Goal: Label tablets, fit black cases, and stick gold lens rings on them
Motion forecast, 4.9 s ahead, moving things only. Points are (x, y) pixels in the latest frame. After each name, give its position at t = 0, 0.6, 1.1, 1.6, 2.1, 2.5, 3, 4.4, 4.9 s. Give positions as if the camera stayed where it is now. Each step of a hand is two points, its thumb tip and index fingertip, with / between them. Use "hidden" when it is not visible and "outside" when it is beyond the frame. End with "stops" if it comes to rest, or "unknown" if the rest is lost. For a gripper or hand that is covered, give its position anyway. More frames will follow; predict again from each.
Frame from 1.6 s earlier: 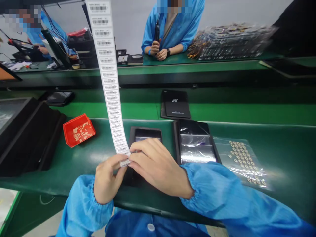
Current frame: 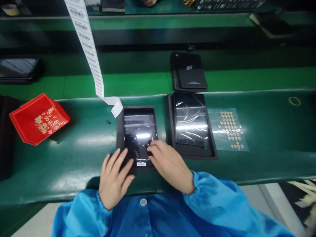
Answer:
black tablet: (140, 137) (141, 150) (171, 145) (154, 156) (147, 153) (149, 154) (147, 151) (149, 151) (149, 151)
black foam tray: (137, 140) (138, 160) (141, 165) (148, 152) stops
small barcode label: (141, 164) (155, 178) hidden hidden hidden hidden hidden hidden hidden
gold lens ring: hidden hidden hidden hidden hidden hidden hidden (226, 122) (219, 120)
left hand: (129, 172)/(134, 161) (128, 154)/(130, 149) (126, 153)/(119, 134) (118, 148)/(120, 139) (122, 128)/(126, 123) (129, 127)/(129, 126) (127, 131)/(131, 126) unknown
right hand: (153, 153)/(149, 151) (154, 151)/(152, 135) (187, 136)/(173, 122) (169, 146)/(164, 132) (146, 156)/(138, 150) (145, 157)/(137, 151) (142, 157)/(137, 152) (227, 125)/(227, 126) (220, 124)/(215, 126)

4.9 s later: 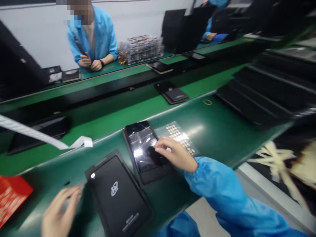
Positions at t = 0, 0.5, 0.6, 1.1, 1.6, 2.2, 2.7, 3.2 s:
black foam tray: (118, 195) (118, 195) (118, 195) (118, 195) (118, 195) (118, 195) (118, 195) (116, 202)
gold lens ring: (155, 147) (99, 203) (95, 205) (68, 236) (92, 178) (94, 177) (92, 180) (91, 183)
left hand: (87, 195)/(90, 193) (97, 206)/(103, 206) (94, 206)/(99, 210) (68, 234)/(72, 232) (68, 200)/(76, 192) (89, 191)/(96, 181) (87, 190)/(97, 175) outside/(95, 226)
right hand: (156, 150)/(154, 151) (99, 199)/(99, 203) (96, 202)/(94, 209) (64, 236)/outside (94, 174)/(93, 178) (96, 173)/(93, 178) (127, 174)/(126, 169) (129, 193)/(126, 178)

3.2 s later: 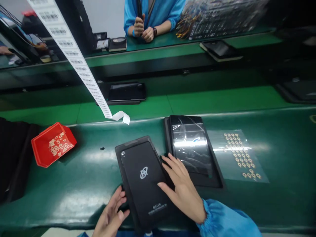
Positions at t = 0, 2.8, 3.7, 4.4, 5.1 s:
barcode label strip: (77, 61) (77, 61) outside outside (71, 61)
black tablet: (146, 180) (278, 95) stops
black foam tray: (145, 182) (277, 99) stops
black tablet: (123, 92) (154, 85) (145, 177) (145, 186) (145, 186)
black foam tray: (120, 95) (151, 90) (143, 182) (145, 192) (145, 192)
small barcode label: hidden hidden (110, 122) (124, 153) (148, 193)
left hand: (120, 210)/(122, 190) (129, 88)/(130, 92) (114, 122)/(113, 117) (122, 155)/(126, 145) (111, 166)/(104, 144)
right hand: (160, 180)/(159, 165) (171, 81)/(171, 81) (140, 143)/(136, 140) (131, 156)/(128, 152) (154, 187)/(156, 194)

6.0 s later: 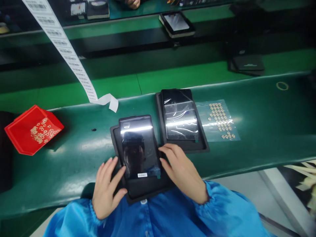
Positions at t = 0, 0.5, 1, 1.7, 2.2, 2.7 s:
black tablet: (140, 148) (138, 148) (172, 148) (136, 148) (136, 150) (141, 153)
black foam tray: (141, 161) (141, 161) (140, 161) (137, 156) stops
left hand: (125, 182)/(127, 166) (124, 155)/(120, 144) (133, 165)/(138, 154) (103, 127)/(106, 121) (114, 126)/(117, 125) (117, 125)/(118, 129)
right hand: (161, 157)/(156, 150) (155, 164)/(149, 149) (178, 143)/(168, 125) (138, 162)/(129, 149) (135, 180)/(125, 158) (140, 184)/(130, 163)

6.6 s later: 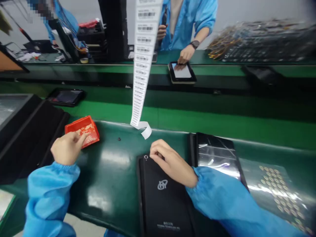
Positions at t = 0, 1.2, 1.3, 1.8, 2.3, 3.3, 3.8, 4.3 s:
barcode label strip: (142, 66) (142, 66) (142, 66) (142, 66) (142, 66) (142, 66) (142, 66) outside
black tablet: (164, 194) (167, 186) (167, 185) (167, 189) (184, 194) (177, 96) stops
black foam tray: (163, 197) (163, 197) (163, 197) (165, 196) (179, 190) (178, 101) stops
black tablet with lit screen: (67, 96) (67, 96) (67, 96) (67, 96) (67, 96) (87, 94) (97, 88) (112, 80)
black foam tray: (65, 99) (65, 99) (65, 99) (65, 99) (65, 99) (84, 97) (96, 94) (111, 90)
gold lens ring: (150, 155) hidden hidden (146, 156) (155, 147) hidden hidden hidden
left hand: (94, 138)/(90, 144) (146, 166)/(150, 156) (146, 165)/(150, 156) (146, 210)/(141, 185) (161, 215)/(137, 173) (141, 150)/(142, 142) unknown
right hand: (151, 156)/(152, 161) (165, 168)/(159, 159) (165, 169)/(158, 160) (179, 190)/(183, 174) (195, 196)/(195, 172) (106, 104)/(107, 105) unknown

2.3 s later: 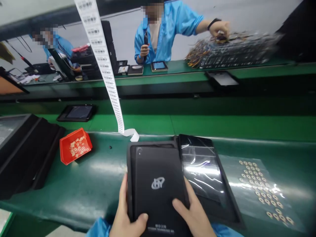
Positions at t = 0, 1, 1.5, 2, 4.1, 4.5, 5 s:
barcode label strip: (105, 67) (105, 67) (105, 67) (106, 33) (109, 57) (105, 68) (104, 65)
black tablet: (159, 190) (154, 105) (154, 105) (154, 105) hidden (176, 115) (176, 121)
black foam tray: (157, 188) (157, 109) (157, 109) (157, 109) hidden (176, 118) (177, 125)
black tablet with lit screen: (79, 112) (82, 111) (90, 105) (100, 98) (144, 164) stops
black foam tray: (77, 114) (76, 112) (86, 109) (97, 104) (146, 171) stops
small barcode label: hidden hidden hidden hidden (117, 163) (121, 161) (123, 166)
left hand: (142, 212)/(123, 176) (131, 156)/(132, 148) unknown
right hand: (174, 193)/(176, 171) (98, 116)/(99, 116) unknown

